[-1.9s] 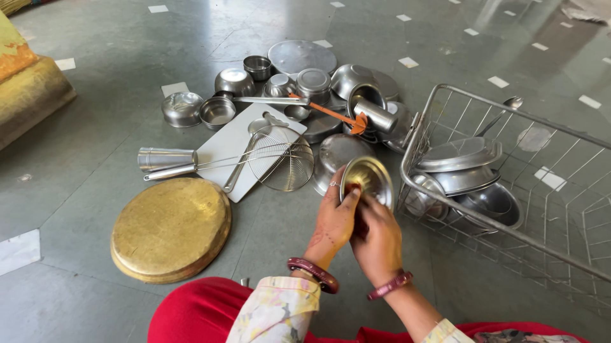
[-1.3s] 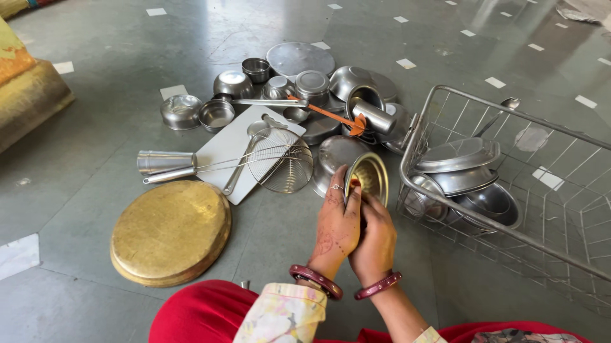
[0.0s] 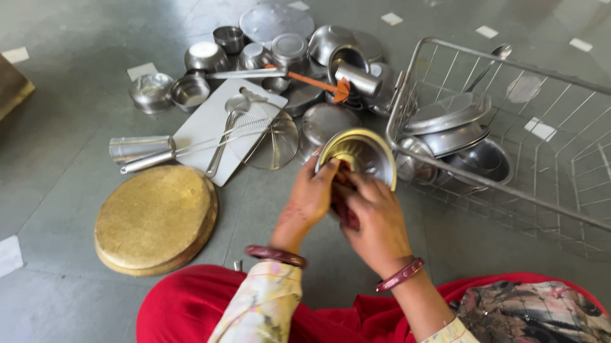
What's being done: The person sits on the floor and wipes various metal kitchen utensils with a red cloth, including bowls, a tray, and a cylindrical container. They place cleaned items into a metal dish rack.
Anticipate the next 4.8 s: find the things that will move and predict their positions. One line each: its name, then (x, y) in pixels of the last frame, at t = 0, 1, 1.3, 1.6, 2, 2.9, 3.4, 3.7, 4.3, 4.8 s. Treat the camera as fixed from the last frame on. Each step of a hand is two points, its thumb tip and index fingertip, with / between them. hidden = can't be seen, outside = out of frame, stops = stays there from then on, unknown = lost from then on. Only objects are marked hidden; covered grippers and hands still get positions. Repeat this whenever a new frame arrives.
small steel bowl with flared rim: (357, 164) (349, 188) (347, 166) (344, 180) (344, 162) (332, 166) (324, 163) (321, 138) (306, 148) (309, 159)
red cloth: (345, 193) (392, 178) (339, 162) (359, 158) (326, 161) (352, 137) (337, 135) (326, 195) (323, 140) (277, 121)
left hand: (334, 160)/(337, 146) (323, 153)/(323, 178) (313, 153)/(329, 165) (315, 154)/(324, 172) (302, 152)/(328, 155) (304, 149)/(315, 171) (306, 151)/(305, 179) (287, 147)/(303, 155) (287, 162)/(292, 154) (248, 145)/(271, 133)
right hand: (344, 222)/(341, 189) (381, 188)/(393, 165) (329, 204)/(328, 188) (363, 165)/(362, 149) (318, 196)/(315, 181) (355, 152)/(353, 135) (348, 145)/(346, 128) (345, 170)/(328, 180) (311, 179)/(303, 154) (263, 157)/(258, 141)

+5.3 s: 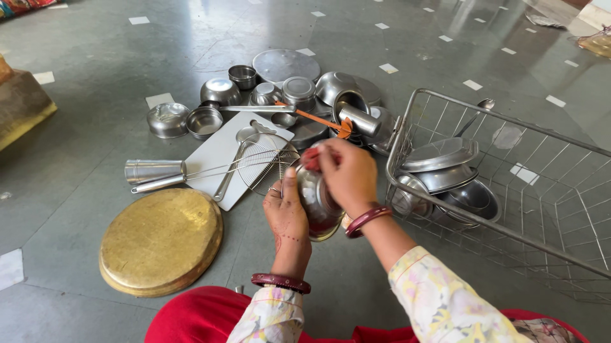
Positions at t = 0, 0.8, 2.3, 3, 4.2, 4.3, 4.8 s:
small steel bowl with flared rim: (317, 198) (340, 205) (333, 161) (314, 161) (329, 176) (323, 181) (333, 182)
red cloth: (313, 159) hidden (325, 165) (308, 167) (324, 180) (319, 183) (327, 181)
left hand: (288, 168)/(303, 174) (336, 178)/(339, 175) (324, 180)/(316, 157) (309, 175)/(299, 151) (313, 185)/(308, 170) (303, 184)/(307, 174) (316, 185)/(311, 169)
right hand: (321, 149)/(320, 152) (347, 174)/(341, 170) (319, 208)/(316, 180) (302, 212)/(298, 186) (318, 224)/(313, 196) (319, 230)/(309, 203) (327, 229)/(317, 200)

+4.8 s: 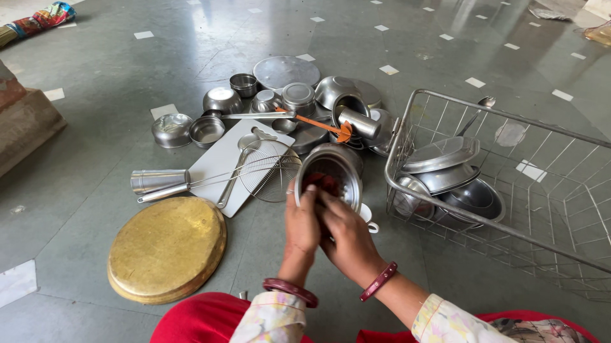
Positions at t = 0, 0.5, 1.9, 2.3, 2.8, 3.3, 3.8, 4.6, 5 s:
small steel bowl with flared rim: (329, 185) (334, 178) (332, 211) (342, 195) (343, 184) (341, 188) (340, 180) (335, 199) (336, 216)
red cloth: (323, 185) (329, 181) (333, 184) (339, 201) (336, 184) (335, 184) (334, 175) (330, 238) (369, 206)
left hand: (313, 189)/(308, 173) (319, 187)/(311, 167) (318, 191)/(321, 182) (324, 193)/(320, 177) (328, 188)/(319, 169) (325, 188)/(315, 169) (329, 187)/(315, 162) (318, 195)/(310, 181) (312, 179)/(319, 187)
right hand: (324, 231)/(314, 203) (328, 225)/(320, 197) (342, 230)/(321, 208) (331, 237)/(324, 212) (334, 231)/(330, 207) (326, 229)/(323, 203) (328, 221)/(321, 193) (323, 241)/(323, 220) (346, 232)/(348, 200)

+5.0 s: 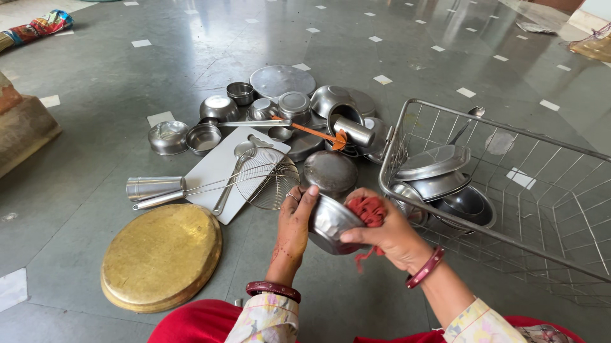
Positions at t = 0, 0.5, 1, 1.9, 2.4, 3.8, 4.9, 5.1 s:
small steel bowl with flared rim: (334, 224) (334, 205) (319, 203) (320, 198) (305, 188) (328, 222) (343, 211) (341, 214)
red cloth: (367, 213) (325, 193) (333, 184) (356, 186) (329, 199) (338, 197) (334, 247) (337, 247)
left hand: (311, 186)/(317, 195) (296, 192)/(317, 203) (292, 188)/(306, 192) (291, 191)/(298, 214) (293, 197)/(295, 188) (309, 198)/(324, 197) (315, 198)/(339, 201) (319, 199)/(338, 198)
right hand: (344, 239)/(346, 207) (320, 240)/(320, 214) (321, 192)/(321, 173) (350, 179)/(344, 182) (331, 192)/(326, 193) (330, 192)/(323, 195) (332, 266)/(329, 235) (338, 256)/(332, 236)

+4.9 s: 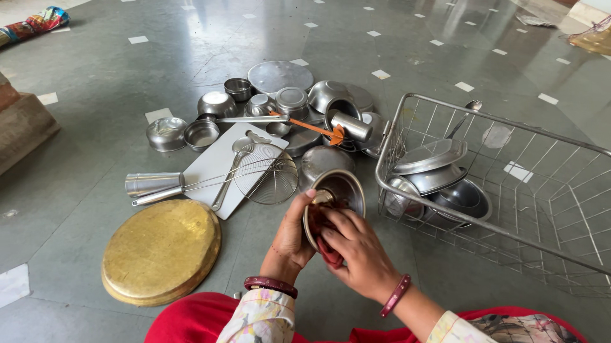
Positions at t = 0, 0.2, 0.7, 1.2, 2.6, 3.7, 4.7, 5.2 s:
small steel bowl with flared rim: (336, 204) (334, 207) (331, 212) (330, 210) (346, 221) (350, 226) (341, 226) (315, 210)
red cloth: (327, 240) (330, 239) (332, 236) (325, 250) (337, 253) (334, 241) (336, 237) (317, 252)
left hand: (308, 191)/(332, 195) (312, 192)/(332, 191) (314, 198)/(326, 187) (313, 196)/(325, 182) (335, 204)/(345, 192) (321, 214)/(329, 211) (324, 209)/(325, 197) (291, 203)/(289, 193)
right hand: (326, 259)/(322, 229) (331, 248)/(325, 229) (336, 254)/(330, 220) (319, 263)/(325, 240) (333, 251)/(335, 234) (330, 254)/(329, 233) (347, 237)/(338, 221) (325, 258)/(314, 237)

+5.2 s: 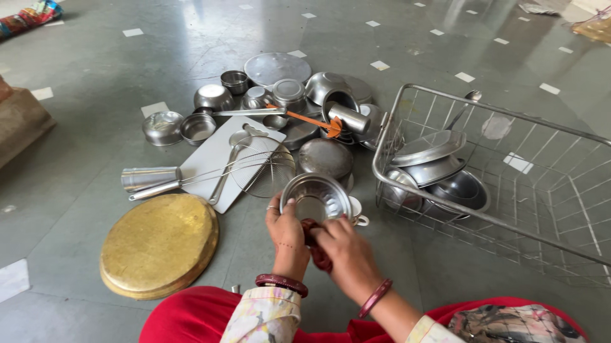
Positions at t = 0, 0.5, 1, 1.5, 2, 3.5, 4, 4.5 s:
small steel bowl with flared rim: (315, 203) (319, 197) (316, 210) (338, 188) (431, 149) (397, 173) stops
red cloth: (317, 245) (350, 179) (321, 183) (374, 238) (459, 198) (281, 209) (233, 180) (237, 185)
tapered steel tumbler: (151, 178) (151, 178) (151, 178) (151, 178) (151, 178) (151, 178) (166, 166) (157, 161)
left hand: (291, 196)/(289, 186) (285, 176)/(293, 187) (294, 186)/(303, 196) (301, 188)/(313, 186) (333, 193)/(341, 191) (211, 159)/(202, 159) (149, 173)/(126, 170) (160, 170)/(152, 168)
right hand: (325, 251)/(314, 230) (337, 183)/(350, 166) (324, 202)/(326, 183) (376, 202)/(370, 201) (463, 164)/(458, 162) (278, 194)/(281, 196) (229, 164)/(230, 170) (235, 167)/(237, 175)

